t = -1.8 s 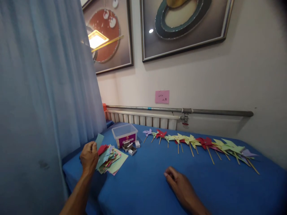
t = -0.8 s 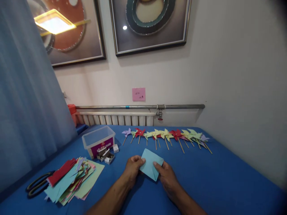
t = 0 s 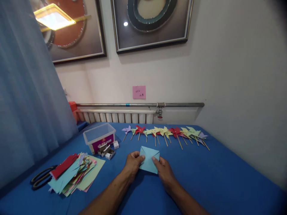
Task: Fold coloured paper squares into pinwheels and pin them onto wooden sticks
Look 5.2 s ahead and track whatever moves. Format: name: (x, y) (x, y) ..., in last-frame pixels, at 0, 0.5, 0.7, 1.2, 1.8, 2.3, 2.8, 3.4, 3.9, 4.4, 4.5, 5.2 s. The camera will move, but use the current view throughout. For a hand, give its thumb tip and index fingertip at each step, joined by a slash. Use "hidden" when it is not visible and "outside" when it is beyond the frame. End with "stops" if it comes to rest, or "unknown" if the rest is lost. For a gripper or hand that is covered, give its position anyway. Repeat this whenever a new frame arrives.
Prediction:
light blue paper square: (149, 159) (149, 161) (149, 161) (149, 161) (150, 161) (151, 162) (151, 161) (150, 163) (149, 163) (149, 164) stops
left hand: (148, 156)/(143, 157) (147, 155)/(143, 157) (147, 155)/(143, 156) (144, 154)/(139, 153) (143, 160)/(145, 158) (142, 160)/(147, 160) (148, 159)/(145, 159) (147, 161)/(144, 161) (147, 160)/(143, 162) (145, 161)/(142, 162) (146, 161)/(143, 162) (148, 162)/(143, 162)
right hand: (151, 155)/(148, 156) (151, 154)/(146, 156) (148, 157)/(147, 156) (151, 154)/(147, 159) (151, 154)/(148, 160) (148, 159)/(148, 158) (149, 159)/(149, 159) (148, 160)/(146, 159) (149, 156)/(147, 156) (150, 155)/(148, 157) (148, 158)/(148, 157) (149, 157)/(148, 156)

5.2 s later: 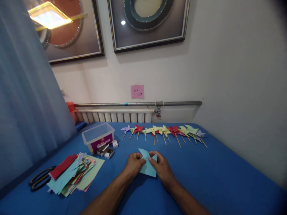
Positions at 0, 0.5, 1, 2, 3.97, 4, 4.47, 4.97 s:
light blue paper square: (148, 164) (148, 165) (148, 165) (148, 165) (190, 143) (190, 143) (170, 147) (171, 148)
small bunch of wooden sticks: hidden hidden hidden hidden (176, 147) (177, 150) (137, 159) (132, 160)
left hand: (147, 160)/(142, 161) (146, 162)/(142, 162) (146, 161)/(142, 161) (148, 160)/(143, 162) (179, 159)/(179, 159) (179, 159)/(179, 159) (136, 157)/(132, 157) (149, 149)/(147, 149)
right hand: (148, 156)/(147, 154) (147, 157)/(148, 158) (148, 159)/(148, 157) (148, 158)/(149, 157) (190, 142)/(194, 143) (190, 142)/(194, 143) (170, 145)/(175, 144) (171, 146)/(176, 145)

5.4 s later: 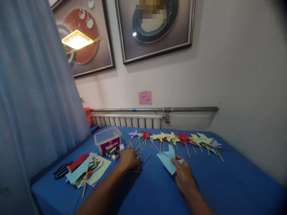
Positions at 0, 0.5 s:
small bunch of wooden sticks: (137, 167) (142, 164)
left hand: (140, 157)/(135, 153) (147, 150)/(143, 149)

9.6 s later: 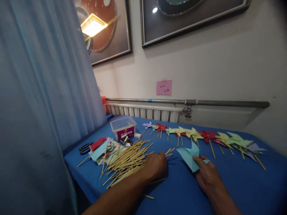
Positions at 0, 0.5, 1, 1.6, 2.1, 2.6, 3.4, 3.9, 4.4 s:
few wooden sticks: (166, 155) (128, 112) hidden hidden hidden hidden hidden hidden hidden
large bundle of wooden sticks: (128, 161) (128, 161) (134, 166) (134, 156) (138, 149) (135, 140) (127, 101) (122, 117) (126, 122)
left hand: (164, 157)/(163, 158) (128, 115)/(129, 117) (137, 154)/(134, 147) (139, 164)/(132, 153) (133, 159)/(135, 151) (132, 148)/(134, 143) (128, 106)/(128, 103) (124, 125)/(124, 122) (125, 123)/(124, 122)
right hand: (189, 154)/(197, 154) (187, 154)/(193, 152) (186, 152)/(194, 152) (187, 153)/(194, 153) (187, 153)/(194, 152) (187, 154)/(194, 152) (185, 156)/(193, 153) (184, 154)/(192, 152) (184, 153)/(191, 151)

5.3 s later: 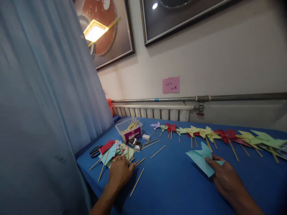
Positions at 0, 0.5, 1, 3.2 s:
handful of wooden sticks: (135, 164) (140, 161) (151, 158) (154, 158)
left hand: (133, 163)/(127, 162) (134, 166)/(139, 164) (156, 157)/(157, 160) (158, 152)/(159, 151)

